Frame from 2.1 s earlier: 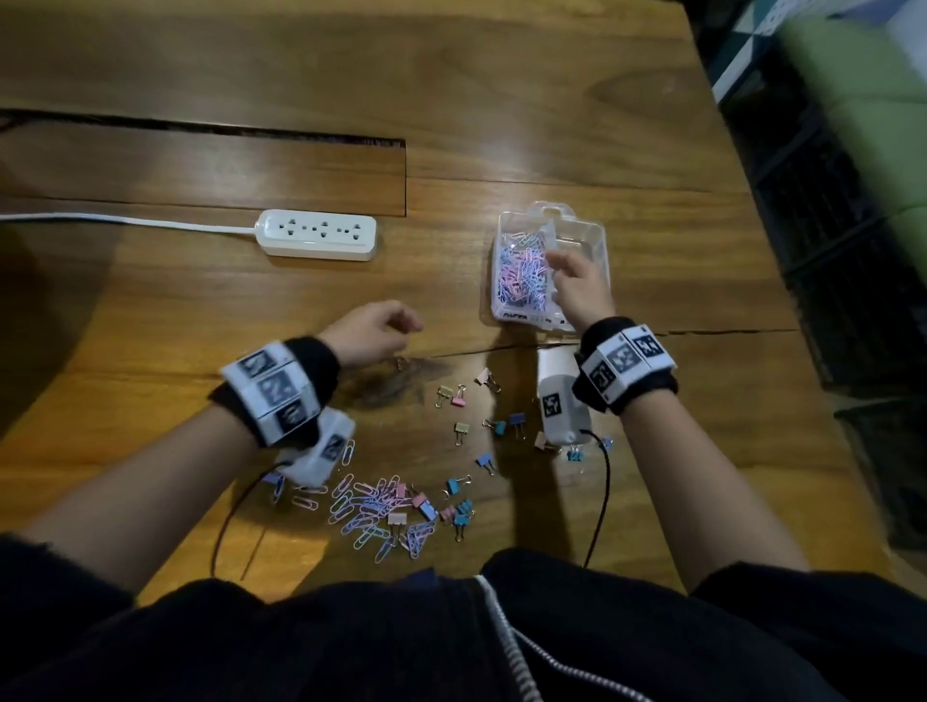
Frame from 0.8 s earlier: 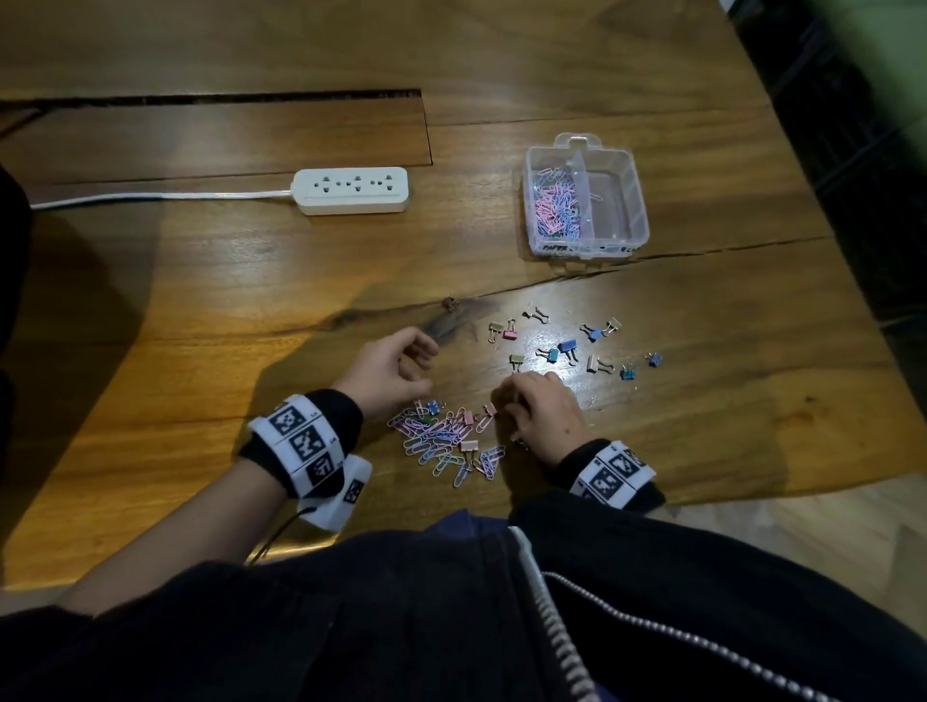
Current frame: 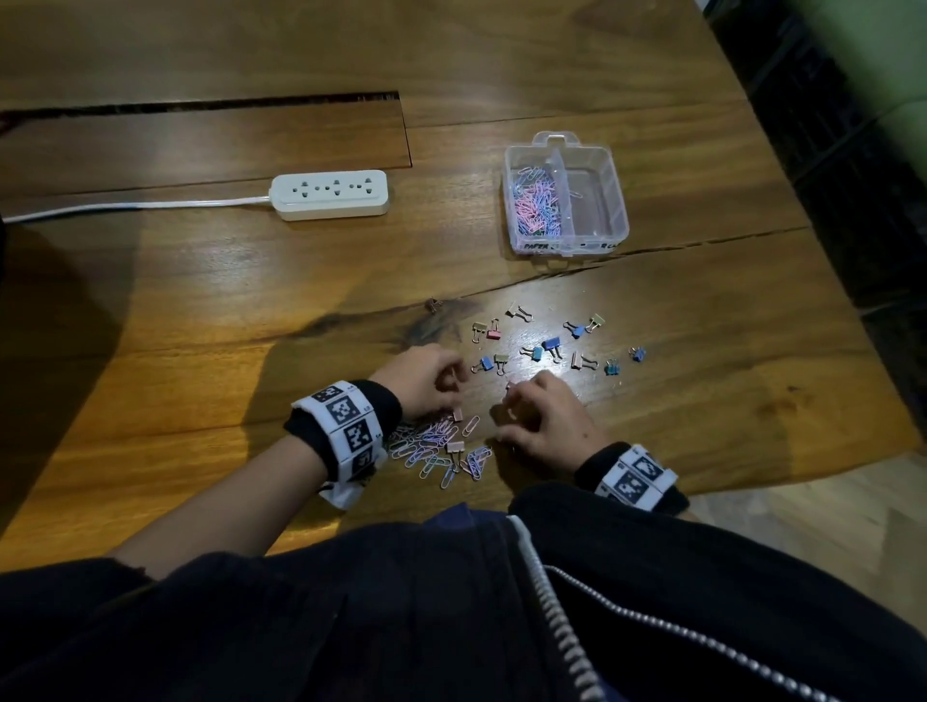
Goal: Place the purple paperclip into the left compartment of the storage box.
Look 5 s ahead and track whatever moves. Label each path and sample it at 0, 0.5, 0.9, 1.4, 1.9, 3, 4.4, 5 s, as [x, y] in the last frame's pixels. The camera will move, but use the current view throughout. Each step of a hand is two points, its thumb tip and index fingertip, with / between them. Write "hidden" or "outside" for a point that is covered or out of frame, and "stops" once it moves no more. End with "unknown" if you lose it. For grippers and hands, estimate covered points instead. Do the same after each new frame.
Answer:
bunch of pastel paperclips: [424, 443] [424, 443] [424, 443] [424, 443] [424, 443] [426, 409] hidden [411, 412]
small bunch of pastel paperclips: [475, 462] [475, 462] [475, 462] [475, 462] [475, 462] hidden [512, 403] [505, 418]
left hand: [466, 395]/[466, 379] [459, 383]/[462, 363] [425, 423]/[429, 404] [424, 375]/[427, 355] [403, 431]/[416, 404] [423, 398]/[442, 386] [466, 416]/[454, 417] [447, 368]/[428, 389]
right hand: [498, 426]/[507, 401] [482, 443]/[483, 416] [453, 454]/[447, 428] [457, 435]/[451, 418] [478, 389]/[487, 387] [485, 438]/[472, 413] [519, 398]/[511, 387] [508, 415]/[506, 407]

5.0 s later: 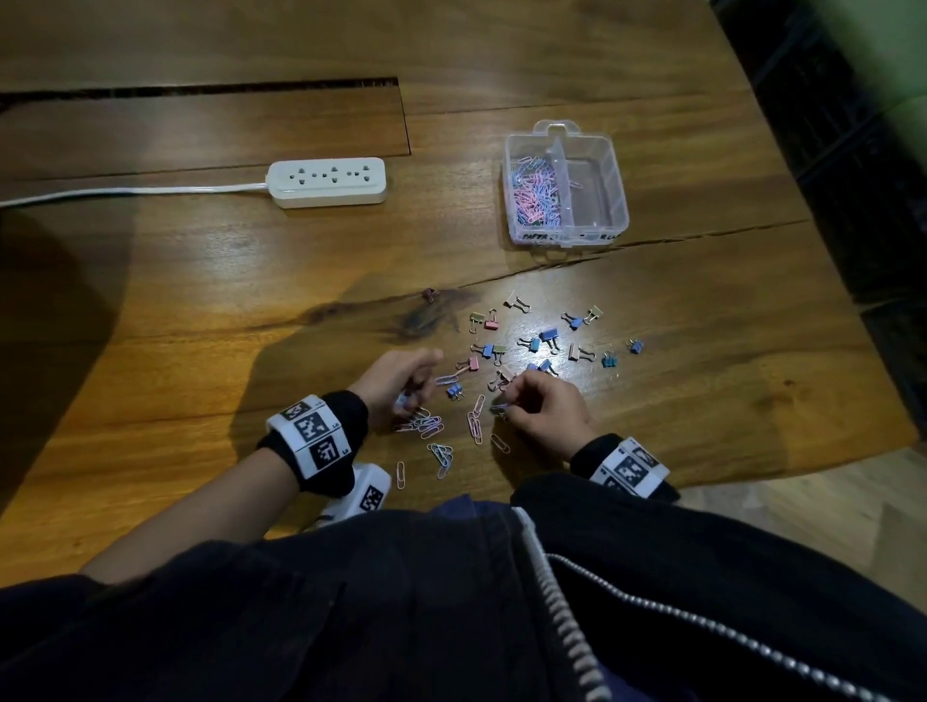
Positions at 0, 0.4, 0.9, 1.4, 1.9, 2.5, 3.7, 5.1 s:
bunch of pastel paperclips: [407, 401] [409, 394] [411, 385] [413, 377] hidden hidden hidden [411, 430]
small bunch of pastel paperclips: [501, 408] [501, 426] [514, 411] [528, 394] hidden hidden hidden [475, 417]
left hand: [443, 358]/[424, 378] [412, 461]/[423, 405] [451, 405]/[437, 412] [451, 343]/[440, 366] [458, 364]/[444, 367] [438, 373]/[415, 375] [416, 415]/[409, 415] [428, 402]/[421, 414]
right hand: [504, 405]/[502, 397] [498, 441]/[485, 402] [495, 417]/[490, 414] [504, 378]/[513, 390] [478, 416]/[483, 405] [496, 393]/[484, 387] [462, 419]/[478, 410] [469, 426]/[461, 425]

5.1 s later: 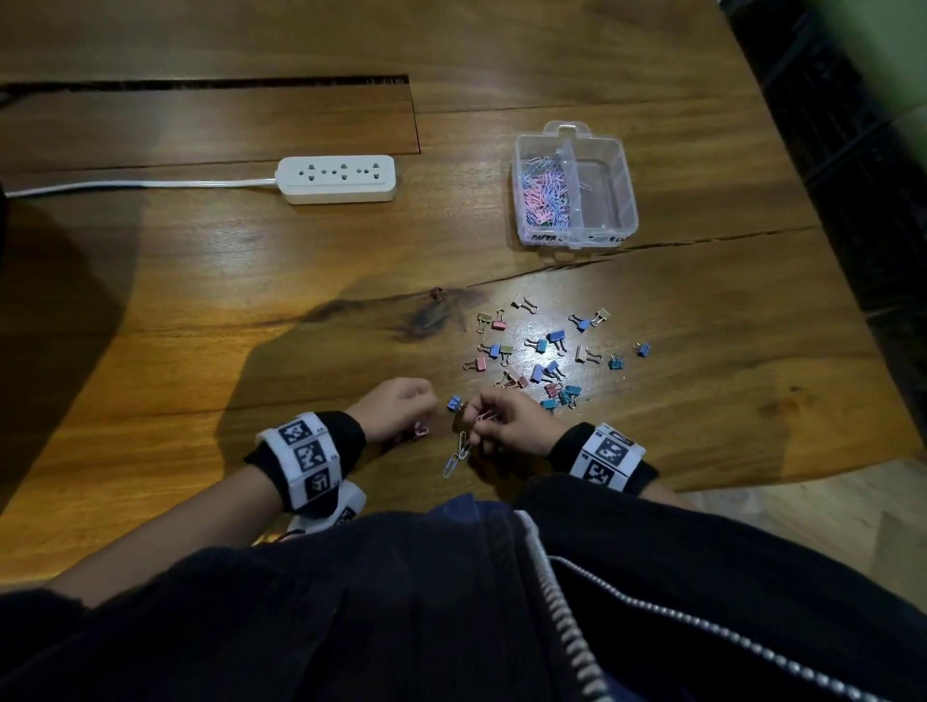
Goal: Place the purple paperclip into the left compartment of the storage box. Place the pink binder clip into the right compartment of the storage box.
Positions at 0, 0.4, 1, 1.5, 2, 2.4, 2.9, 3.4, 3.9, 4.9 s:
bunch of pastel paperclips: [419, 428] [420, 428] [423, 427] [447, 389] [471, 352] [517, 221] [563, 181] hidden hidden hidden
small bunch of pastel paperclips: [482, 417] [503, 406] [536, 389] [563, 374] [560, 264] [557, 189] hidden hidden hidden hidden
left hand: [435, 401]/[428, 412] [440, 414]/[419, 416] [447, 435]/[433, 421] [464, 465]/[440, 451] [492, 331]/[494, 336] [520, 192]/[538, 200] [589, 128]/[566, 159] [450, 320]/[453, 274] [501, 395]/[503, 324] [533, 361]/[542, 360]
right hand: [476, 426]/[468, 425] [455, 447]/[456, 431] [475, 429]/[487, 433] [549, 380]/[531, 364] [590, 241]/[593, 253] [560, 140]/[549, 158] [647, 284]/[641, 275] [590, 374]/[578, 362] [585, 356]/[571, 333] [591, 367]/[588, 355]

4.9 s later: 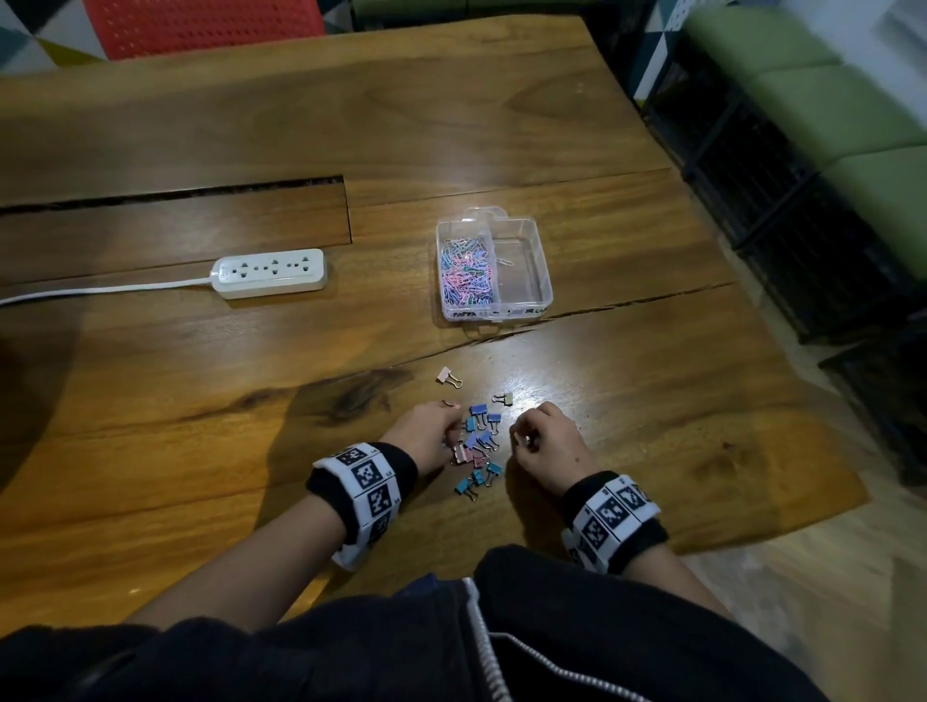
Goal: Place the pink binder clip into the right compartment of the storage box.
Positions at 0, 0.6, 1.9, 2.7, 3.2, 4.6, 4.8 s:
beige binder clip: hidden [539, 434] [506, 278] stops
left hand: [453, 439]/[461, 437] [529, 281]/[531, 275] [449, 403]/[455, 400] [506, 328]/[518, 315] [452, 444]/[478, 420] [492, 350]/[507, 338] [453, 459]/[488, 418]
right hand: [514, 440]/[513, 426] [534, 444]/[538, 425] [548, 445]/[537, 393] [502, 423]/[498, 416] [512, 434]/[487, 415] [533, 449]/[525, 445] [542, 427]/[537, 427]

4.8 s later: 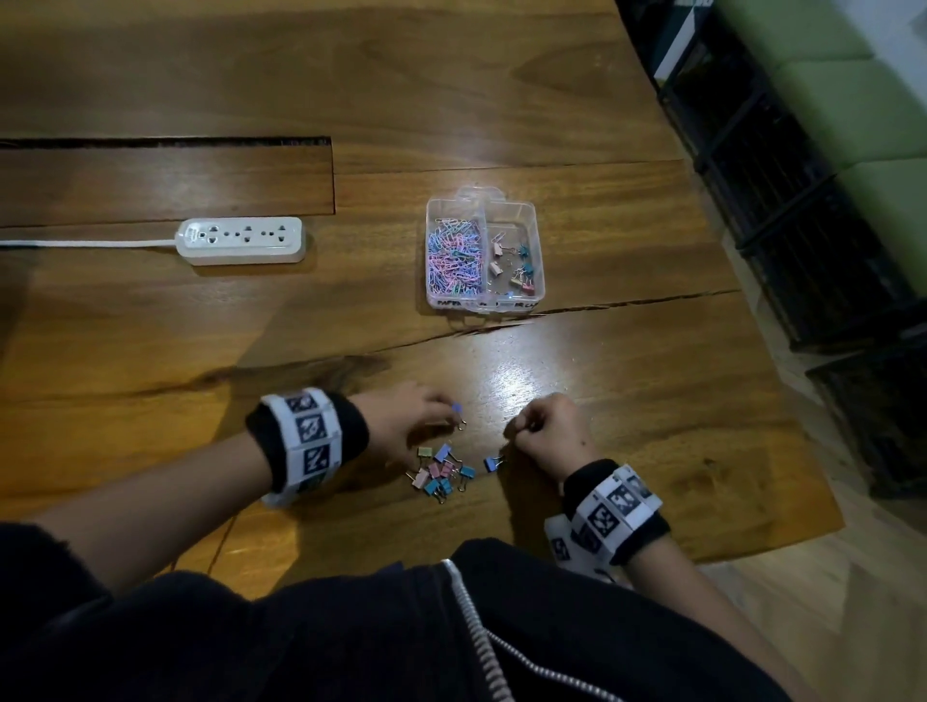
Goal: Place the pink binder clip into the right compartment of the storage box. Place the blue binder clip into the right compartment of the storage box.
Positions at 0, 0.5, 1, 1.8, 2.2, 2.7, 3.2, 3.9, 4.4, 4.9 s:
bunch of colored binder clips: [439, 476] [439, 476] [439, 476] [439, 476] [439, 476] [451, 503] [463, 492] [500, 488] [517, 365] [532, 265]
left hand: [423, 457]/[464, 416] [435, 458]/[446, 445] [422, 458]/[429, 459] [500, 270]/[513, 269] [430, 475]/[460, 430] [451, 494]/[469, 452] [455, 476]/[472, 447] [441, 454]/[450, 446] [470, 481]/[485, 471] [444, 480]/[465, 474]
right hand: [520, 430]/[515, 430] [504, 295]/[506, 284] [485, 454]/[460, 429] [532, 376]/[531, 365] [529, 255]/[524, 254] [442, 523]/[453, 446] [470, 474]/[463, 457] [496, 477]/[496, 469] [509, 478]/[507, 471] [543, 271]/[544, 261]

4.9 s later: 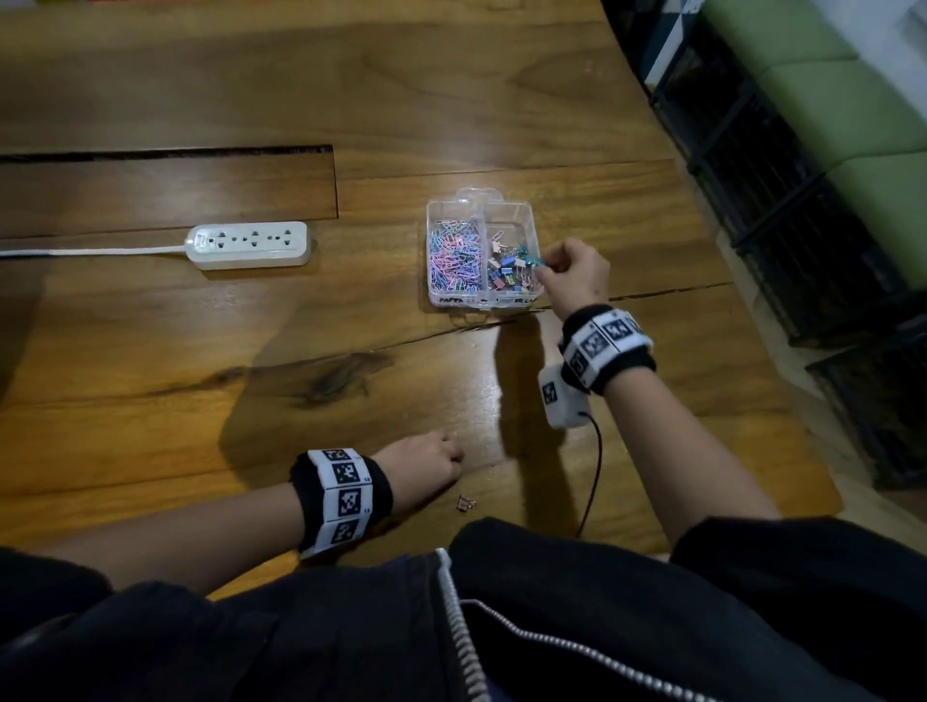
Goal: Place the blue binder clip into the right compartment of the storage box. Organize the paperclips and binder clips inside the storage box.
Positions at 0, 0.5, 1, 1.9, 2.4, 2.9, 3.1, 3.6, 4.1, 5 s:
clear plastic storage box: [482, 253] [484, 256] [448, 361] [444, 397] [440, 401] stops
left hand: [450, 471]/[470, 466] [468, 518]/[485, 507] [501, 399]/[509, 390] [474, 472]/[480, 462] [383, 398]/[384, 351] [380, 402]/[386, 358] [382, 404]/[385, 359] [390, 404]/[385, 359] [380, 409]/[388, 371] [400, 414]/[389, 380]
right hand: [541, 266]/[541, 257] [517, 313]/[512, 293] [528, 416]/[509, 398] [494, 425]/[499, 415] [470, 378]/[470, 367] [464, 372]/[471, 372] [464, 370]/[474, 374] [460, 361]/[449, 353] [523, 391]/[477, 384] [486, 463]/[453, 448]

